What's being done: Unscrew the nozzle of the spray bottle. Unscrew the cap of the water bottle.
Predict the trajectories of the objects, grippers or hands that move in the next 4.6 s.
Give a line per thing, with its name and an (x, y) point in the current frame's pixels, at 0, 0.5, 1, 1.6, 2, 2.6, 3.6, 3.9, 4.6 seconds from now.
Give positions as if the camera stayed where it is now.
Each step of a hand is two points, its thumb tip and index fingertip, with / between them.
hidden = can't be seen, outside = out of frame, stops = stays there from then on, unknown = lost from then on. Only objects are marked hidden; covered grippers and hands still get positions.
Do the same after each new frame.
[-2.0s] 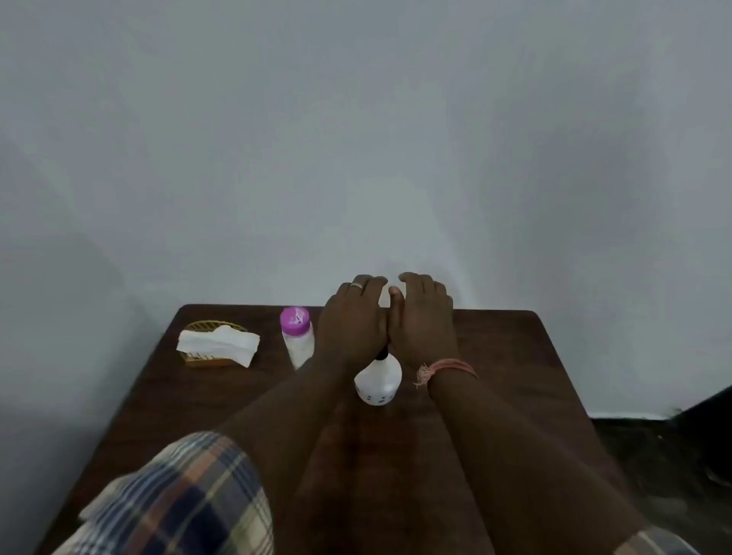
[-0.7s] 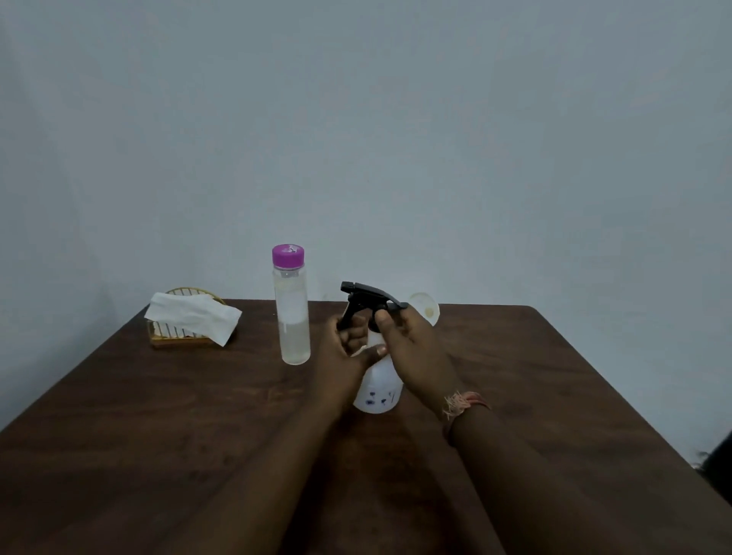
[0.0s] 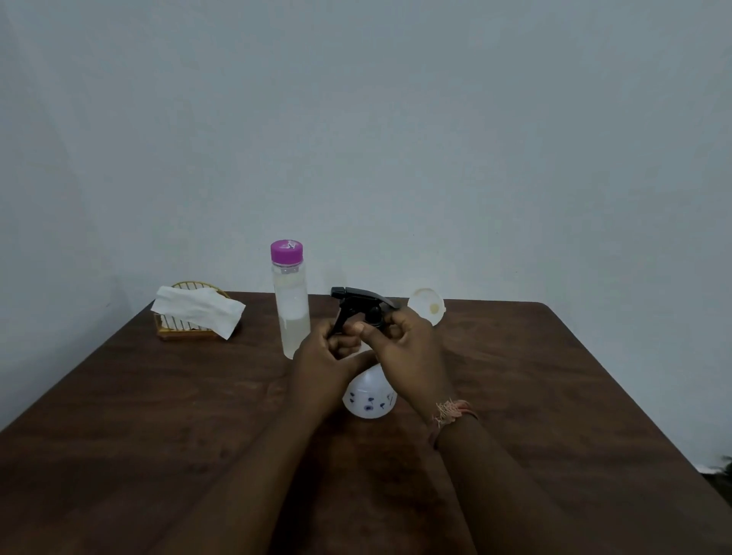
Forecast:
black spray nozzle with tube: (361, 303) (366, 326) (376, 327) (400, 304) (491, 232) (525, 401) hidden hidden hidden
purple bottle cap: (287, 252) (287, 252) (287, 252) (287, 252) (287, 252) (287, 252) (287, 252) (287, 252) (302, 254)
left hand: (380, 349)/(354, 324) (379, 374)/(356, 346) (382, 373)/(355, 347) (383, 370)/(355, 349) (384, 368)/(359, 346) (380, 369)/(353, 344) (350, 330)/(353, 331) (274, 281)/(256, 266) (317, 291)/(298, 271)
right hand: (358, 323)/(368, 325) (372, 345)/(365, 319) (394, 349)/(383, 315) (373, 316)/(385, 295) (447, 237)/(456, 231) (487, 360)/(481, 355) (419, 321)/(417, 326) (312, 251)/(316, 257) (275, 262)/(298, 248)

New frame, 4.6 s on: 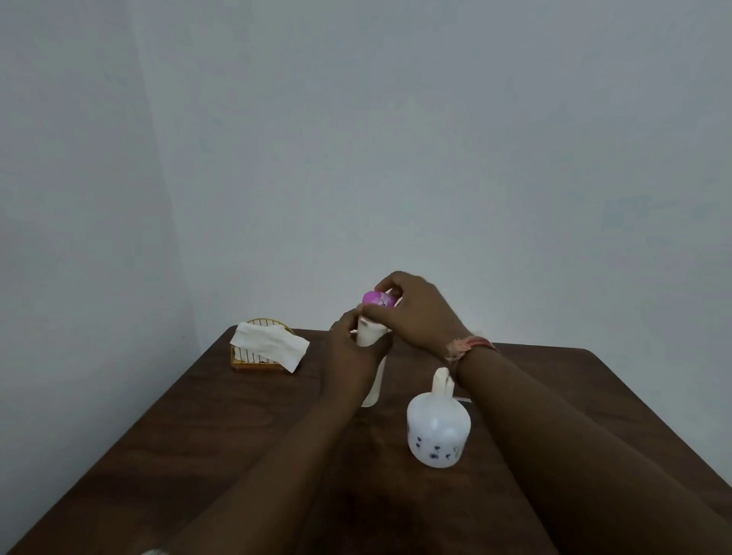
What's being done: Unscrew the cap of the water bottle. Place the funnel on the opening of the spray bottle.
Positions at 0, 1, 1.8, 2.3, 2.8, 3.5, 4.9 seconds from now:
clear water bottle: (372, 354) (354, 403) (352, 413) (332, 405) (329, 406) (335, 399) (335, 399)
purple bottle cap: (379, 301) (367, 329) (358, 341) (385, 319) (359, 413) hidden (366, 421)
white plastic funnel: (479, 360) (479, 360) (479, 360) (479, 360) (479, 360) (479, 360) (469, 339)
left hand: (392, 334)/(376, 315) (392, 357)/(380, 332) (386, 381)/(373, 358) (359, 381)/(347, 368) (361, 382)/(344, 373) (435, 324)/(433, 296) (444, 392)/(436, 391)
right hand: (362, 308)/(378, 296) (341, 326)/(387, 326) (363, 352)/(340, 348) (368, 332)/(374, 323) (357, 413)/(368, 404) (456, 324)/(454, 329) (472, 348)/(476, 343)

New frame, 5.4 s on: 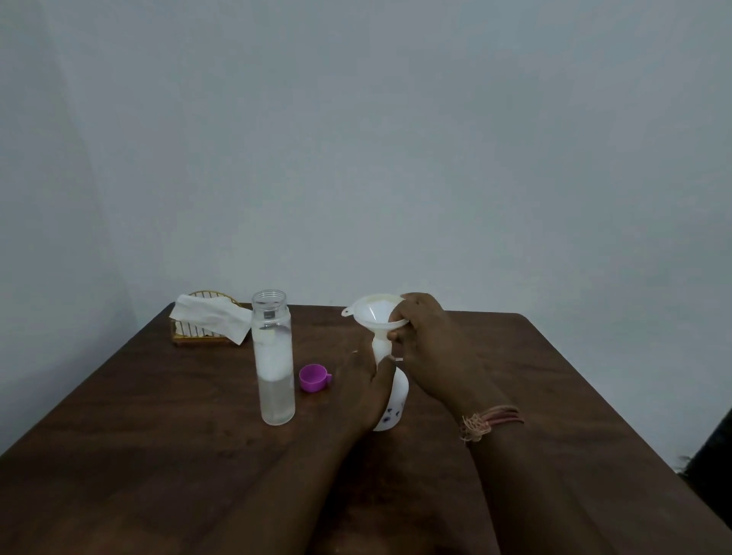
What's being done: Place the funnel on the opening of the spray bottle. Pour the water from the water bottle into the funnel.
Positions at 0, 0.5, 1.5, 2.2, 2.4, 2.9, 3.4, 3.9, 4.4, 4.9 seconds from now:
clear water bottle: (273, 360) (273, 360) (269, 299) (445, 236) (435, 253) (422, 300) (441, 301) (447, 294) (450, 290) (456, 289)
white plastic funnel: (379, 314) (377, 316) (370, 322) (370, 322) (370, 322) (370, 322) (348, 301) stops
left hand: (388, 355)/(382, 368) (384, 368)/(375, 348) (294, 230)/(269, 258) (412, 390)/(344, 357) (405, 402)/(363, 364) (391, 319)/(310, 278) (391, 313)/(352, 280) stops
right hand: (399, 340)/(391, 329) (397, 346)/(392, 306) (262, 327)/(296, 284) (425, 222)/(444, 218) (416, 243)/(435, 235) (406, 313)/(417, 284) (432, 320)/(426, 274) (447, 310)/(428, 270) (450, 306)/(430, 271) (458, 303)/(435, 270)

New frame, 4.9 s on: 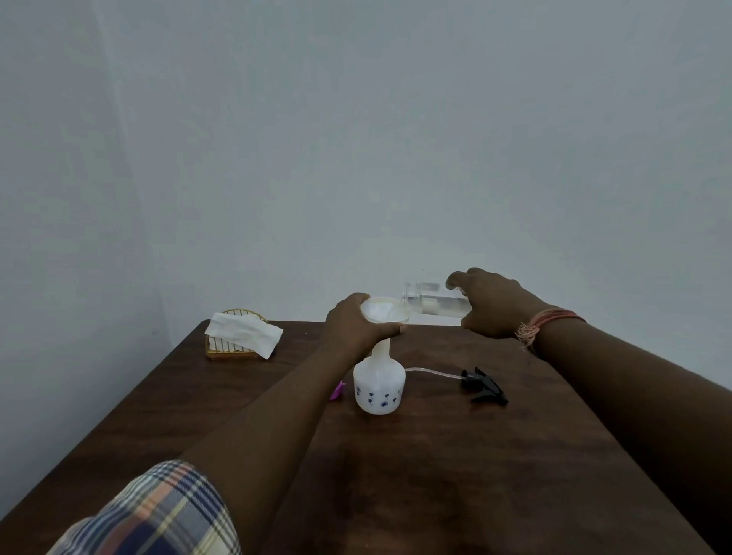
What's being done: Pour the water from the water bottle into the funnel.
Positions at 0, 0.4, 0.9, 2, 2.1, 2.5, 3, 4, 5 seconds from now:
clear water bottle: (469, 303) (467, 298) (467, 295) (470, 292) (470, 291) (468, 290) (468, 287) (468, 282) (465, 273)
right hand: (471, 316)/(449, 286) (469, 310)/(445, 282) (470, 306)/(445, 278) (473, 304)/(449, 275) (473, 303)/(450, 275) (469, 302)/(446, 272) (469, 298)/(446, 270) (471, 295)/(447, 266) (469, 288)/(444, 260)

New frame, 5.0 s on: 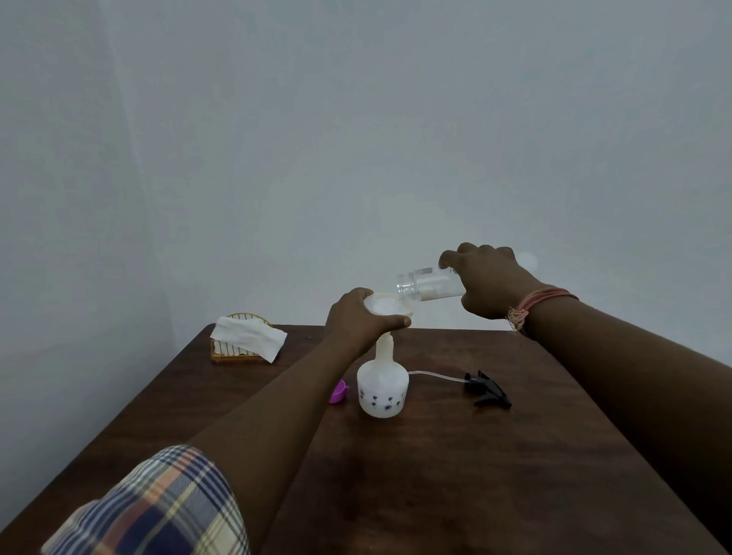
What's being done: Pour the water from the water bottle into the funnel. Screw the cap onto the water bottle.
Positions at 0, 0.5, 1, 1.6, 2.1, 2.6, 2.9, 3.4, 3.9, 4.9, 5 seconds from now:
clear water bottle: (467, 277) (460, 269) (452, 263) (444, 269) (457, 283) (437, 304) (432, 282) (397, 338) (377, 360) (372, 361) (372, 348)
purple bottle cap: (339, 392) (339, 392) (339, 392) (339, 392) (339, 392) (337, 387) (313, 299) (366, 242) (368, 280) (372, 279) (377, 264)
left hand: (409, 318)/(374, 293) (408, 318)/(375, 296) (410, 321)/(378, 302) (407, 325)/(379, 310) (350, 302)/(339, 296) (346, 396)/(338, 373) (329, 292)/(309, 289) (367, 238)/(358, 231) (373, 280)/(366, 276) (353, 291)/(335, 264) (371, 315)/(357, 292)
right hand: (471, 291)/(445, 264) (467, 285)/(437, 261) (466, 275)/(432, 261) (451, 274)/(428, 268) (463, 303)/(438, 273) (425, 319)/(430, 284) (417, 290)/(438, 260) (377, 340)/(401, 309) (355, 357)/(372, 326) (357, 362)/(365, 326) (354, 348)/(369, 313)

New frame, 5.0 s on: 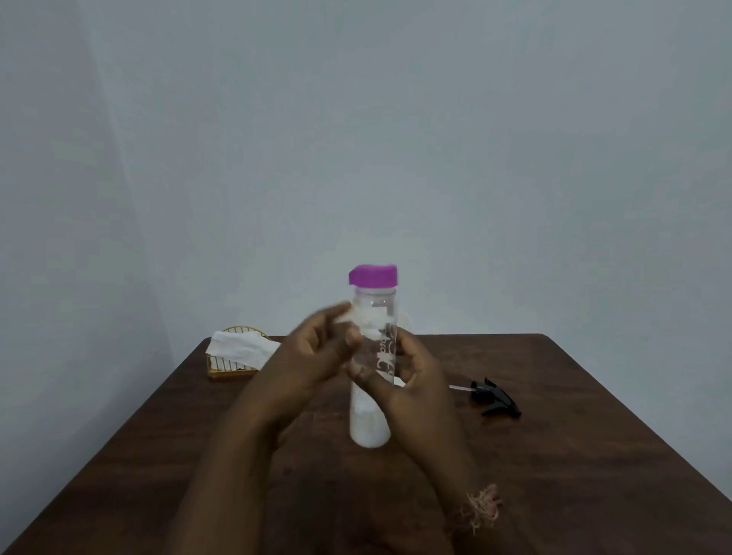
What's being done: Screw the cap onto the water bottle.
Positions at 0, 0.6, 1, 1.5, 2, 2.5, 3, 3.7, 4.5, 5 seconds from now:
clear water bottle: (373, 364) (355, 388) (364, 395) (351, 418) (341, 392) (337, 393) (352, 397) (328, 404) (332, 381) (327, 383)
purple bottle cap: (374, 276) (374, 323) (387, 333) (360, 342) (357, 325) (356, 328) (367, 326) (346, 327) (353, 311) (350, 315)
left hand: (369, 330)/(354, 303) (370, 384)/(372, 351) (378, 394)/(371, 366) (352, 402)/(360, 381) (356, 385)/(354, 359) (351, 380)/(352, 355) (364, 377)/(367, 356) (334, 376)/(353, 366) (342, 355)/(352, 338) (337, 358)/(350, 347)
right hand: (353, 364)/(368, 325) (387, 332)/(347, 304) (355, 337)/(399, 334) (381, 353)/(349, 345) (332, 322)/(382, 332) (374, 340)/(330, 307) (346, 298)/(357, 326) (372, 335)/(331, 326) (373, 322)/(330, 296) (364, 320)/(335, 301)

